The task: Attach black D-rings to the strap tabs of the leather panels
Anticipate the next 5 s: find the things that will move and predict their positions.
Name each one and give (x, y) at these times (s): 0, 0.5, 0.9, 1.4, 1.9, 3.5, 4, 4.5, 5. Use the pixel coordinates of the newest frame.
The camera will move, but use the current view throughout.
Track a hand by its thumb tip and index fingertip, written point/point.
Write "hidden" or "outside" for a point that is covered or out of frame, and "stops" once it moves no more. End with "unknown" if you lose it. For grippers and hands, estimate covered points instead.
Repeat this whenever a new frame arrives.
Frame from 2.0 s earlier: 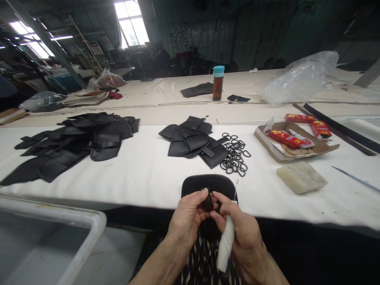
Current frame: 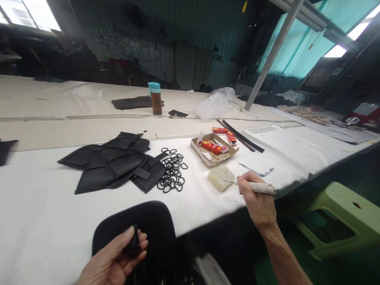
awl with white wrapped handle: (255, 187) (245, 181) (226, 200) (190, 236) (180, 239) hidden hidden (212, 228) (189, 198)
black leather panel with strap tab: (135, 236) (136, 234) (137, 239) (133, 248) (130, 248) (129, 246) hidden outside outside
black leather panel with strap tab: (148, 175) (148, 175) (148, 175) (148, 175) (148, 175) (148, 175) (148, 175) (153, 180) (148, 188)
left hand: (136, 234)/(138, 233) (137, 234)/(140, 231) (136, 235)/(140, 238) (133, 240)/(139, 243) (130, 242)/(138, 244) (124, 240)/(129, 247) outside (157, 159)/(157, 156) (156, 166)/(154, 163)
right hand: (239, 176)/(245, 190) (232, 174)/(236, 184) unknown

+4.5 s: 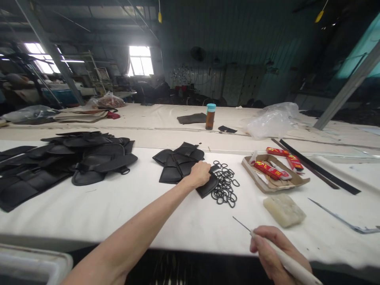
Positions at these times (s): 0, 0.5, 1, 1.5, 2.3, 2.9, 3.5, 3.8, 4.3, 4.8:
awl with white wrapped handle: (280, 255) (248, 212) (230, 204) (230, 207) (258, 219) (242, 224) (246, 231) (244, 232) (245, 229) (235, 225)
black leather panel with strap tab: (207, 184) (201, 189) (210, 208) (209, 190) (220, 251) (216, 251) (217, 254) (217, 252) (218, 248) (216, 241)
black D-ring: hidden hidden hidden hidden (241, 205) (234, 207) (235, 206) (232, 205) (228, 203) (220, 202)
left hand: (214, 166)/(213, 163) (211, 172)/(209, 169) (209, 186)/(205, 188) (202, 173)/(198, 174) (225, 216)/(222, 216) (224, 218)/(220, 218) (222, 221)/(224, 222) (221, 219)/(224, 220) (217, 213)/(220, 215) (213, 211)/(216, 212)
right hand: (252, 230)/(254, 236) (238, 205)/(237, 207) (229, 201)/(225, 199) (235, 204)/(226, 198) (248, 208)/(247, 205) (240, 216)/(231, 213) (242, 220)/(234, 219) (242, 221)/(232, 221) (239, 215)/(232, 214) (233, 209)/(226, 209)

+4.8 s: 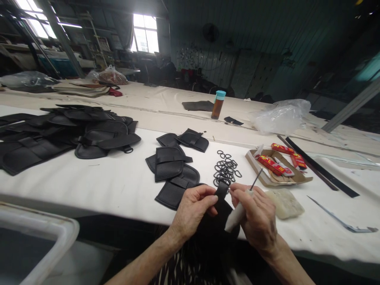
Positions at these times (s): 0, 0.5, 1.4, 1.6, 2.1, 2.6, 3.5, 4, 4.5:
awl with white wrapped handle: (239, 211) (236, 192) (221, 208) (223, 214) (220, 217) (227, 216) (214, 270) (224, 251) (220, 242)
black leather panel with strap tab: (217, 223) (215, 219) (206, 211) (208, 214) (206, 218) (207, 225) (204, 221) (203, 223) (201, 224)
black D-ring: (226, 188) (221, 188) (214, 189) (214, 192) (212, 196) (212, 201) hidden hidden hidden
left hand: (218, 197)/(220, 198) (215, 193)/(217, 194) (212, 194)/(212, 184) (212, 199)/(214, 187) (212, 202)/(214, 190) (211, 204)/(213, 199) (208, 210)/(208, 221) (209, 214)/(217, 228) (209, 222)/(217, 237)
right hand: (238, 197)/(232, 196) (227, 182)/(227, 180) (225, 194)/(217, 197) (224, 199)/(216, 199) (226, 205)/(216, 207) (217, 202)/(223, 205) (213, 241)/(206, 264) (216, 231)/(220, 238) (214, 228)/(219, 235)

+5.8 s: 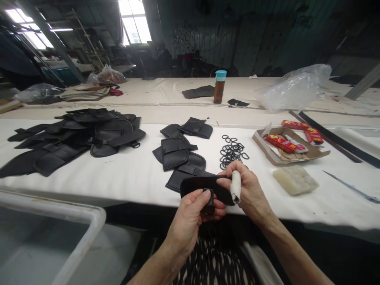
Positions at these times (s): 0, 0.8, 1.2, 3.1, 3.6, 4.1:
awl with white wrapped handle: (236, 184) (235, 185) (234, 186) outside (355, 189) (357, 191)
black leather panel with strap tab: (208, 192) (207, 192) (207, 191) (203, 180) stops
left hand: (211, 190)/(217, 200) (209, 190)/(217, 199) (210, 189)/(216, 199) (207, 182)/(207, 186) unknown
right hand: (220, 180)/(229, 178) (218, 180)/(228, 179) (219, 181)/(227, 180) (347, 195)/(344, 207) (329, 176)/(334, 191) (329, 176)/(332, 190)

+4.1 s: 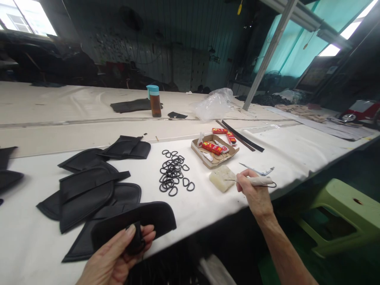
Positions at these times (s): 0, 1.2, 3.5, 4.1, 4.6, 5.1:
awl with white wrapped handle: (252, 181) (183, 229) hidden (204, 210) (179, 218) (182, 203)
black leather panel with strap tab: (134, 225) (148, 226) outside stops
black leather panel with strap tab: (108, 214) (108, 214) (102, 233) (120, 254) (151, 252) (155, 255)
left hand: (136, 231)/(142, 229) (130, 240)/(143, 238) (103, 211)/(109, 205) (138, 218)/(126, 221) (152, 215)/(153, 223) (154, 218)/(159, 224)
right hand: (238, 175)/(242, 186) (163, 222)/(166, 236) unknown

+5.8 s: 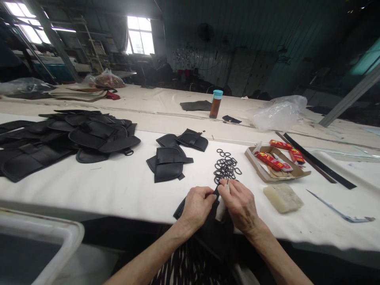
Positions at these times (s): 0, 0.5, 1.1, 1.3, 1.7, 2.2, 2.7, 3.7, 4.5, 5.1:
awl with white wrapped handle: (223, 203) (226, 202) (225, 201) (226, 201) (230, 204) (230, 203) (224, 206) (234, 201) (215, 261) (221, 237)
black leather panel with strap tab: (210, 225) (211, 225) (210, 226) (210, 227) (210, 227) (210, 226) (208, 226) (212, 223) (206, 211) (207, 223)
black D-ring: (218, 184) (222, 183) (219, 183) (220, 185) (223, 187) (222, 186) (218, 188) (214, 193) hidden hidden
left hand: (214, 197)/(213, 206) (214, 196)/(214, 205) (214, 197)/(209, 206) (213, 197)/(209, 206) (214, 197)/(215, 205) (213, 196)/(214, 205) (213, 196)/(212, 206) (211, 197)/(211, 194) (209, 203)/(212, 213) (209, 217)/(210, 238)
right hand: (223, 189)/(218, 191) (229, 190)/(221, 192) (227, 188)/(221, 193) (227, 188)/(222, 192) (231, 193)/(223, 193) (232, 192)/(224, 192) (226, 196)/(218, 196) (222, 189)/(228, 190) (214, 235)/(207, 249) (216, 223)/(219, 227)

